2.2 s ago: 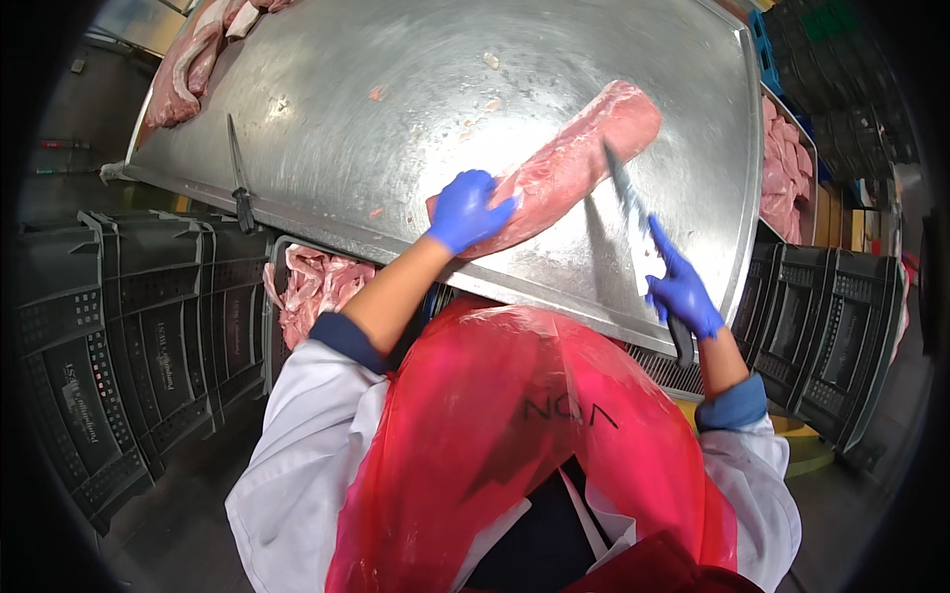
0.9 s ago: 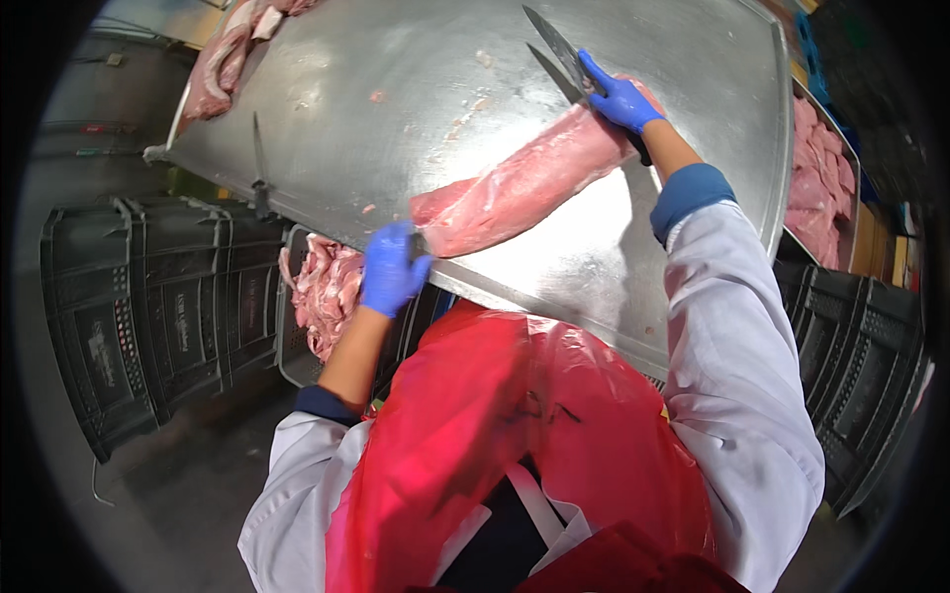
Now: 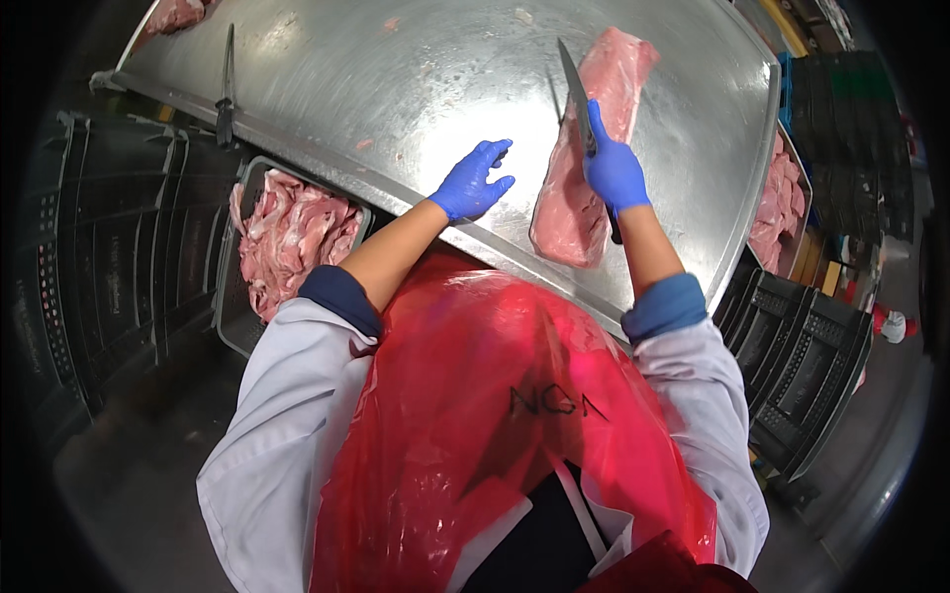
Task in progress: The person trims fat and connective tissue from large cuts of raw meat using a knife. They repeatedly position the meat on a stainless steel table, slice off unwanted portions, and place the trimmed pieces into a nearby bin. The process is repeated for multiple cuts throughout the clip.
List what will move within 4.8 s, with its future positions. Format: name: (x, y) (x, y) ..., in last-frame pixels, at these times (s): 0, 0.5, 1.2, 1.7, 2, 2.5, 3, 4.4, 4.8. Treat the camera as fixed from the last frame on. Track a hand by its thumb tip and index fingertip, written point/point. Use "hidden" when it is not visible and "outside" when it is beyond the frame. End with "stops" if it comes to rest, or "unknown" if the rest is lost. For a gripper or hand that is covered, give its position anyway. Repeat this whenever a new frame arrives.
large black-handled knife: (589, 136) (582, 197) (645, 235) (572, 220) (564, 238) (562, 270) (599, 217) (649, 116) (628, 193)
long pork loin: (589, 148) (584, 145) (584, 145) (584, 145) (584, 145) (584, 145) (584, 145) (563, 131) (557, 130)
small scrap of fatty tissue: hidden hidden hidden (558, 152) (559, 159) (548, 95) hidden hidden hidden
left hand: (507, 183)/(510, 147) (444, 155)/(434, 126) (574, 166)/(564, 159) (556, 156)/(553, 163) (559, 151)/(557, 157) (547, 103)/(544, 98) (396, 189)/(382, 155) (523, 156)/(533, 97) (514, 145)/(534, 94)
right hand: (598, 158)/(599, 106) (585, 195)/(596, 147) (631, 256)/(669, 212) (577, 230)/(584, 174) (572, 236)/(579, 180) (577, 309)/(584, 250) (590, 231)/(624, 200) (646, 125)/(666, 98) (624, 203)/(641, 164)

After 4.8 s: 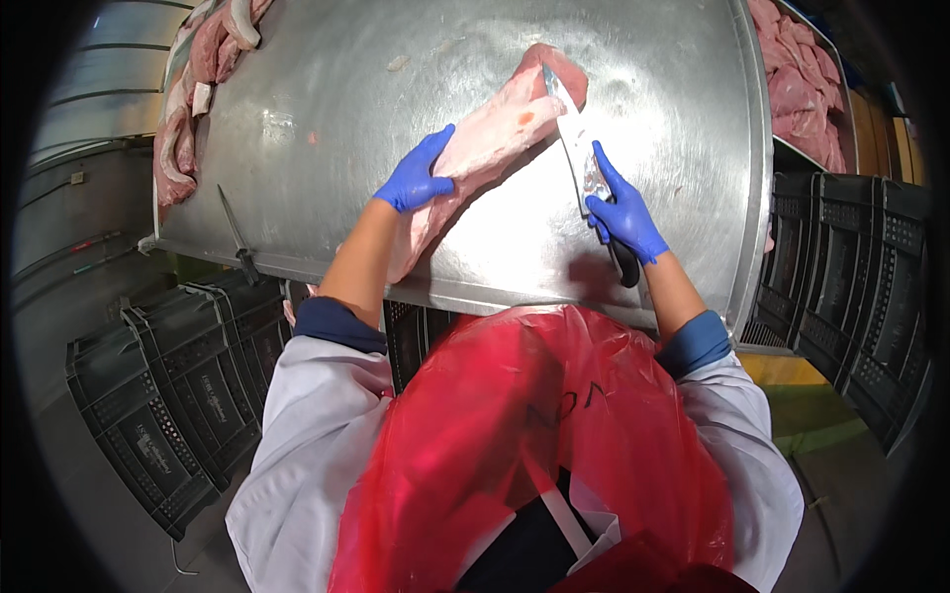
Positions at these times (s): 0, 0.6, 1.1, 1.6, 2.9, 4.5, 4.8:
large black-handled knife: (589, 175) (574, 216) (605, 122) (528, 137) (453, 226) (388, 292) (548, 250)
long strip of fat and meat: hidden hidden (515, 114) (517, 108) (409, 171) (223, 278) (607, 142)
left hand: (451, 187)/(451, 125) (462, 180)/(456, 123) (524, 113)/(509, 112) (516, 102)/(509, 111) (398, 73)/(409, 79) unknown
right hand: (588, 189)/(590, 133) (581, 241)/(585, 191) (601, 149)/(618, 98) (554, 170)/(532, 119) (472, 239)/(458, 189) (398, 294)/(363, 264) (555, 277)/(548, 212)

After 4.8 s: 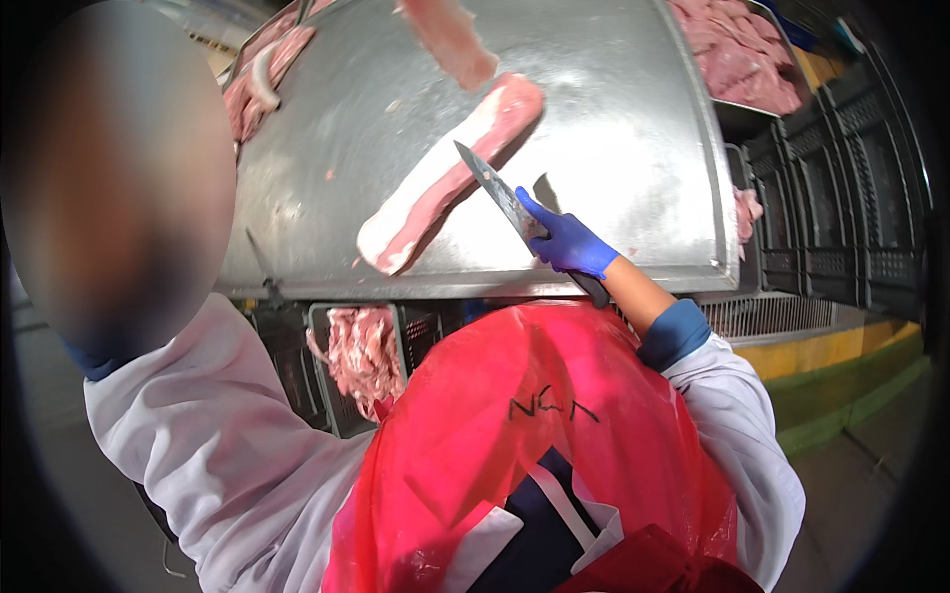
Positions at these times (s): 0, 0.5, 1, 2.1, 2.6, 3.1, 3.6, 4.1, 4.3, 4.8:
large black-handled knife: (525, 222) (602, 207) (459, 200) (416, 230) (412, 251) (472, 201) (543, 106) (557, 144) (563, 172) (582, 125)
long strip of fat and meat: (442, 30) (777, 206) hidden hidden hidden hidden hidden hidden hidden hidden
small pink meat trimming: hidden hidden hidden (401, 234) (377, 246) hidden hidden hidden hidden hidden
left hand: outside (553, 20)/(539, 8) (423, 257)/(412, 256) (400, 241)/(396, 238) (372, 253)/(372, 253) (334, 353)/(332, 356) (441, 207)/(424, 179) (453, 194)/(440, 169) (454, 193)/(438, 171) (498, 114)/(484, 120)
right hand: (536, 244)/(520, 191) (606, 232)/(604, 182) (476, 212)/(448, 173) (441, 235)/(408, 215) (428, 254)/(399, 235) (479, 213)/(468, 178) (544, 113)/(536, 81) (561, 156)/(549, 120) (567, 181)/(556, 140) (578, 136)/(588, 100)

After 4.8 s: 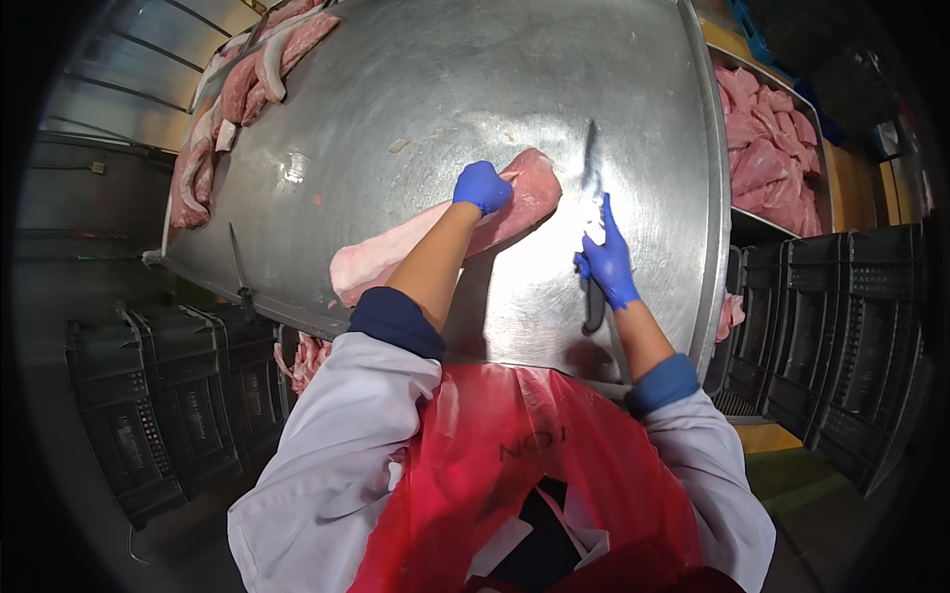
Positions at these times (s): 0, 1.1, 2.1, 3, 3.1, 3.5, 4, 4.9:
large black-handled knife: (592, 225) (521, 283) (444, 301) (482, 209) (482, 215) (442, 252) (427, 307) (388, 311)
thin pale strip of fat: (508, 176) (482, 185) (433, 179) (404, 239) (400, 240) (402, 228) (392, 240) (311, 257)
left hand: (509, 184)/(492, 184) (484, 167)/(478, 176) (443, 144)/(447, 150) (405, 255)/(406, 222) (388, 254)/(394, 223) (392, 213)/(398, 197) (396, 212)/(407, 193) (316, 204)/(315, 191)
right hand: (585, 238)/(607, 198) (520, 282)/(514, 232) (445, 306)/(453, 256) (485, 225)/(492, 179) (481, 225)/(491, 181) (438, 254)/(437, 209) (425, 307)/(423, 262) (389, 313)/(384, 268)

